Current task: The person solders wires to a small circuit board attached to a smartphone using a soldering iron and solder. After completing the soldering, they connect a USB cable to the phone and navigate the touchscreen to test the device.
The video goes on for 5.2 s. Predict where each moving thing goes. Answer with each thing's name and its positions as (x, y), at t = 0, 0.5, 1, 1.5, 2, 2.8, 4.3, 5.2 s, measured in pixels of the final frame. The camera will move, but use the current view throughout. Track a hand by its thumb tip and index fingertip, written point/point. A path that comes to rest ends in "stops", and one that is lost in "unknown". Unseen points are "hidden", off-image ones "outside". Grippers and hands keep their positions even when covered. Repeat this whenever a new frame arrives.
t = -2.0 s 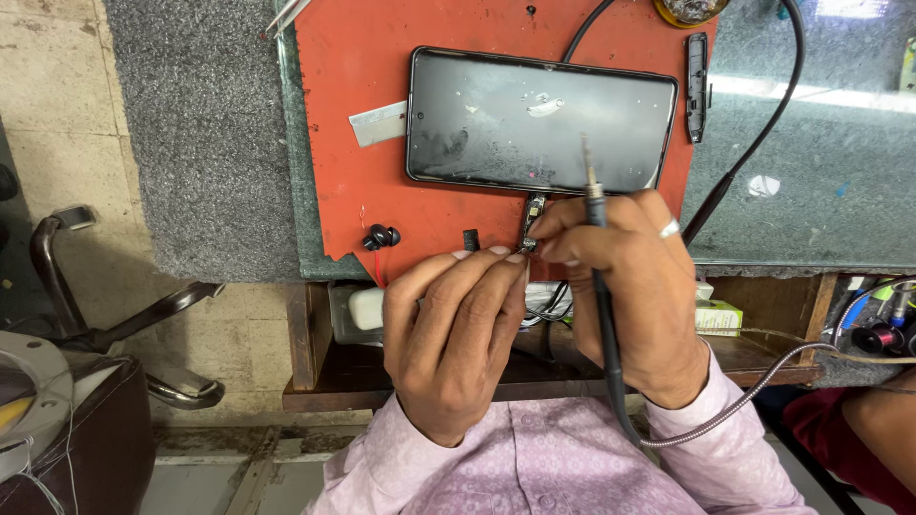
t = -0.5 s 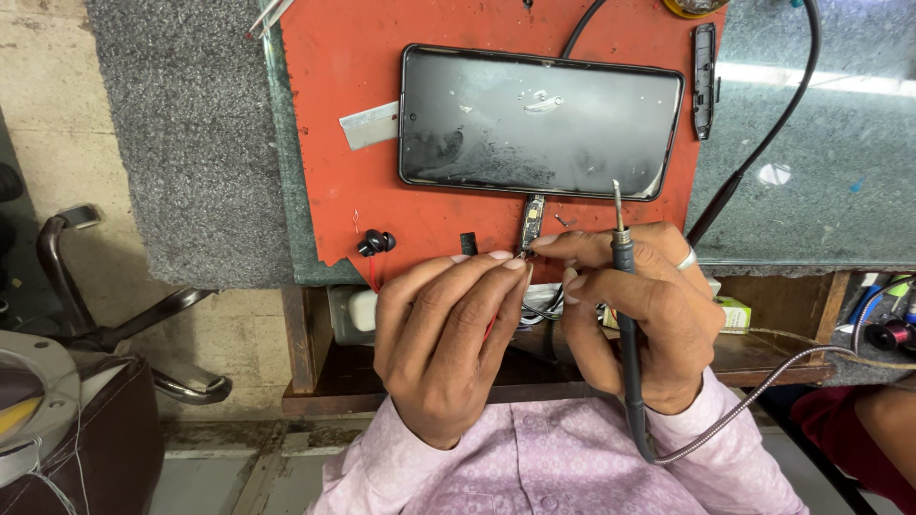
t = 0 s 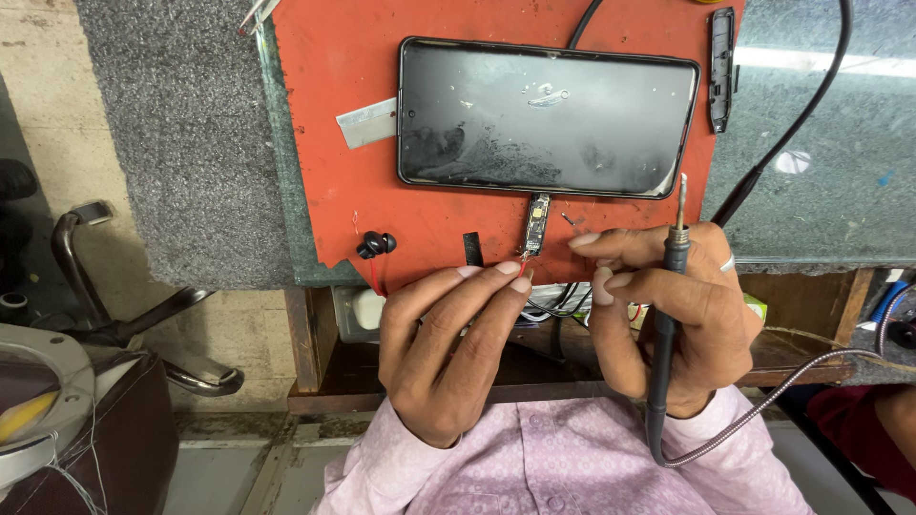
black soldering iron: (666, 322) (657, 317) (652, 317) (649, 317) (658, 321) (659, 318) (629, 311) (641, 310)
red earphone wire: (522, 267) (521, 267) (523, 261) (524, 262) (529, 264) (492, 318) (489, 315) (480, 313)
left hand: (517, 297)/(518, 276) (524, 299)/(523, 277) (527, 298)/(530, 275) (528, 300)/(530, 286) (524, 294)/(523, 267) (526, 283)/(510, 259) (531, 283)/(498, 260) (512, 268)/(491, 263)
right hand: (602, 256)/(638, 274) (596, 253)/(628, 272) (593, 257)/(621, 271) (587, 259)/(616, 270) (598, 266)/(625, 276) (579, 274)/(620, 277) (548, 265)/(601, 263) (562, 266)/(620, 271)

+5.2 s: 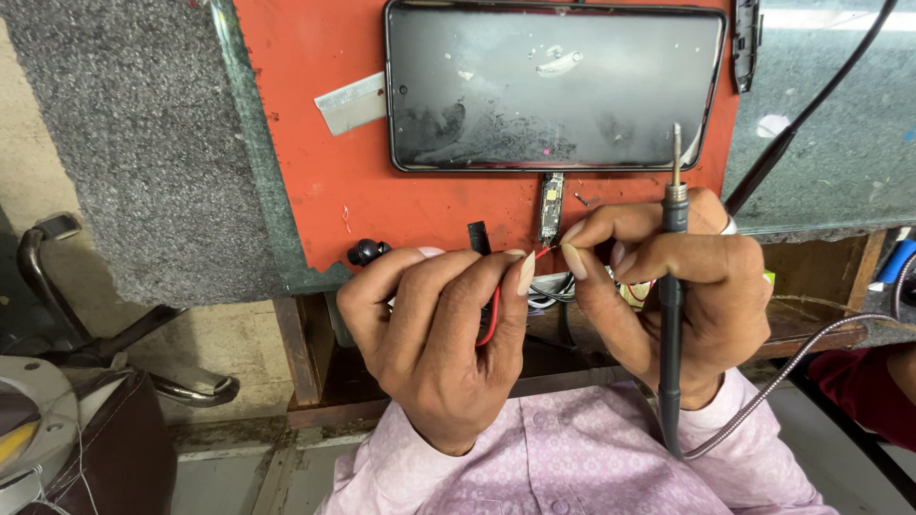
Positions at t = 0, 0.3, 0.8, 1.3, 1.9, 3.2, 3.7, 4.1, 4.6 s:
black soldering iron: (671, 298) (682, 298) (702, 300) (710, 302) (707, 306) (758, 347) (746, 331) (747, 329) (736, 332)
red earphone wire: (494, 310) (489, 306) (492, 310) (498, 318) (498, 316) (521, 302) stops
left hand: (526, 259)/(503, 255) (522, 248)/(500, 258) (531, 256)/(512, 253) (537, 271)/(516, 253) (535, 270)/(517, 258) (540, 251)/(520, 273) (536, 242)/(517, 265) stops
right hand: (580, 253)/(646, 257) (594, 239)/(646, 251) (613, 250)/(648, 268) (624, 246)/(671, 260) (622, 248)/(669, 259) (684, 287)/(685, 247) (629, 287)/(663, 246) (648, 270)/(651, 245) (621, 268)/(636, 242)

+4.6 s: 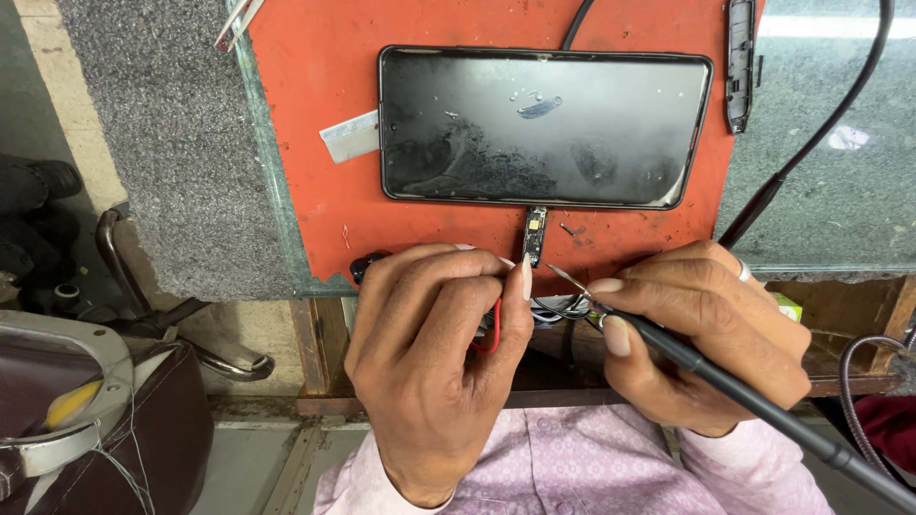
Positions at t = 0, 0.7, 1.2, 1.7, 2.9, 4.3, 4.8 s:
black soldering iron: (719, 378) (697, 387) (697, 388) (697, 389) (718, 387) (716, 387) (709, 384)
right hand: (608, 301)/(623, 275) (582, 305)/(596, 279) (582, 306)/(596, 279) (581, 304)/(595, 280) (623, 302)/(628, 284) (614, 300)/(621, 286) (607, 302)/(613, 283)

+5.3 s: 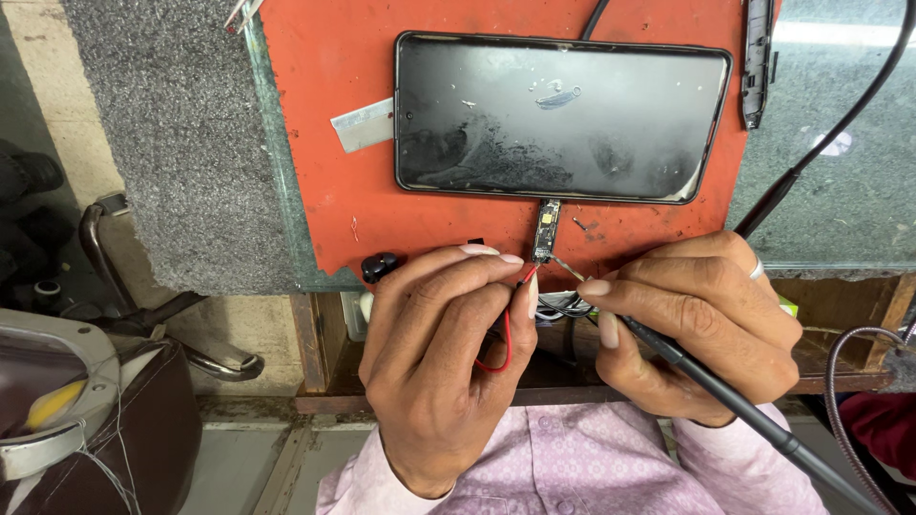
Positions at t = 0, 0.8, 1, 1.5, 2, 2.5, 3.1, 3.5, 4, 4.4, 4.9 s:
black soldering iron: (711, 383) (710, 383) (709, 384) (720, 385) (710, 389) (732, 392) (738, 388) (738, 389) (739, 390) (744, 390) (746, 388)
right hand: (604, 295)/(607, 275) (601, 296)/(605, 276) (600, 300)/(602, 281) (613, 302)/(619, 285) (596, 306)/(601, 282) (616, 307)/(622, 293) (625, 303)/(634, 292) (626, 304)/(634, 291) (626, 308)/(636, 289) (631, 308)/(639, 288) (634, 307)/(647, 289)

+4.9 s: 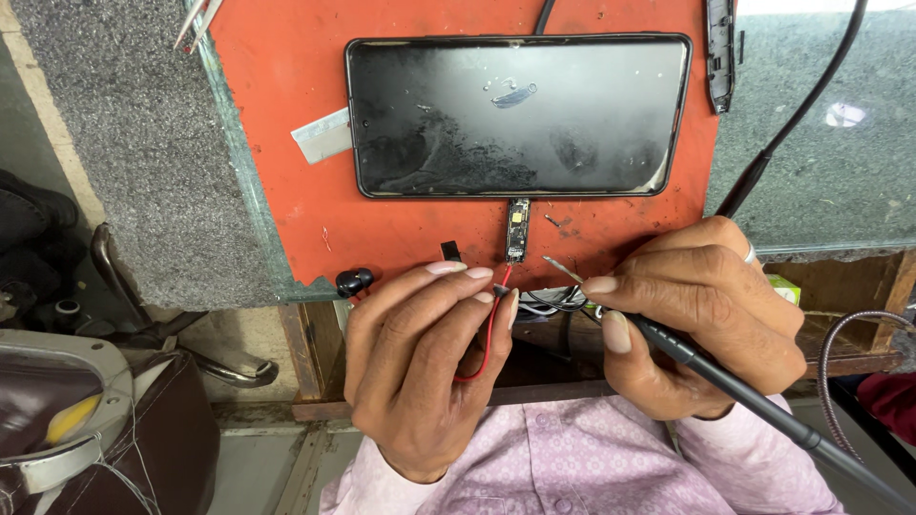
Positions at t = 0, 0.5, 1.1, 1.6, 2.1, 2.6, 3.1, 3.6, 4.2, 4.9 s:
black soldering iron: (716, 373) (714, 371) (674, 363) (704, 325) (696, 333) (700, 339) (703, 343) (717, 339) (721, 338) (704, 342)
red earphone wire: (490, 338) (515, 328) (501, 333) (504, 333) (501, 334) (501, 334) (502, 334) (498, 334) (510, 331) (507, 326)
left hand: (510, 296)/(485, 293) (508, 292)/(491, 272) (515, 297)/(494, 276) (519, 294)/(486, 277) (522, 295)/(480, 284) (518, 299)/(481, 281) (521, 298)/(482, 283) (524, 296)/(482, 280) (537, 294)/(497, 287) (530, 287)/(493, 286)
right hand: (605, 297)/(615, 279) (604, 294)/(612, 277) (593, 302)/(616, 276) (600, 276)/(619, 255) (576, 277)/(600, 259) (571, 276)/(597, 260) (578, 284)/(598, 266) (607, 285)/(629, 263) (604, 284)/(623, 260) (586, 278)/(608, 256)

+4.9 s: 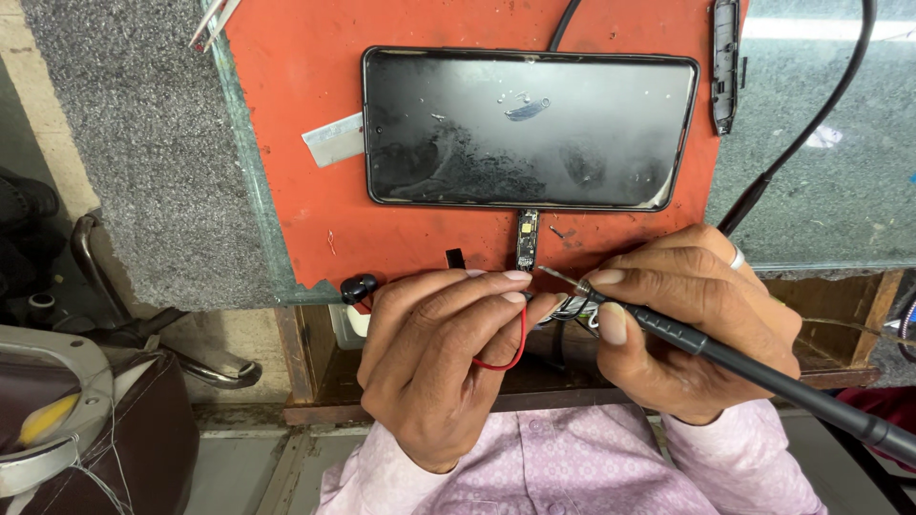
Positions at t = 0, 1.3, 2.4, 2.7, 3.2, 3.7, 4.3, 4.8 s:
black soldering iron: (720, 355) (719, 351) (700, 353) (697, 355) (697, 358) (696, 355) (703, 359) (705, 358)
red earphone wire: (524, 333) (527, 341) (476, 365) (476, 365) (476, 366) (477, 365) hidden hidden
left hand: (546, 295)/(512, 293) (541, 305)/(513, 298) (541, 302)/(523, 298) (537, 304)/(524, 295) (537, 306)/(526, 298) (536, 306)/(521, 299) (537, 314)/(526, 299) (537, 303)/(520, 302)
right hand: (603, 288)/(625, 267) (611, 292)/(627, 264) (590, 292)/(610, 267) (582, 293)/(606, 267) (577, 291)/(602, 266) (579, 290)/(601, 264) (582, 292)/(607, 269) (591, 289)/(612, 267)

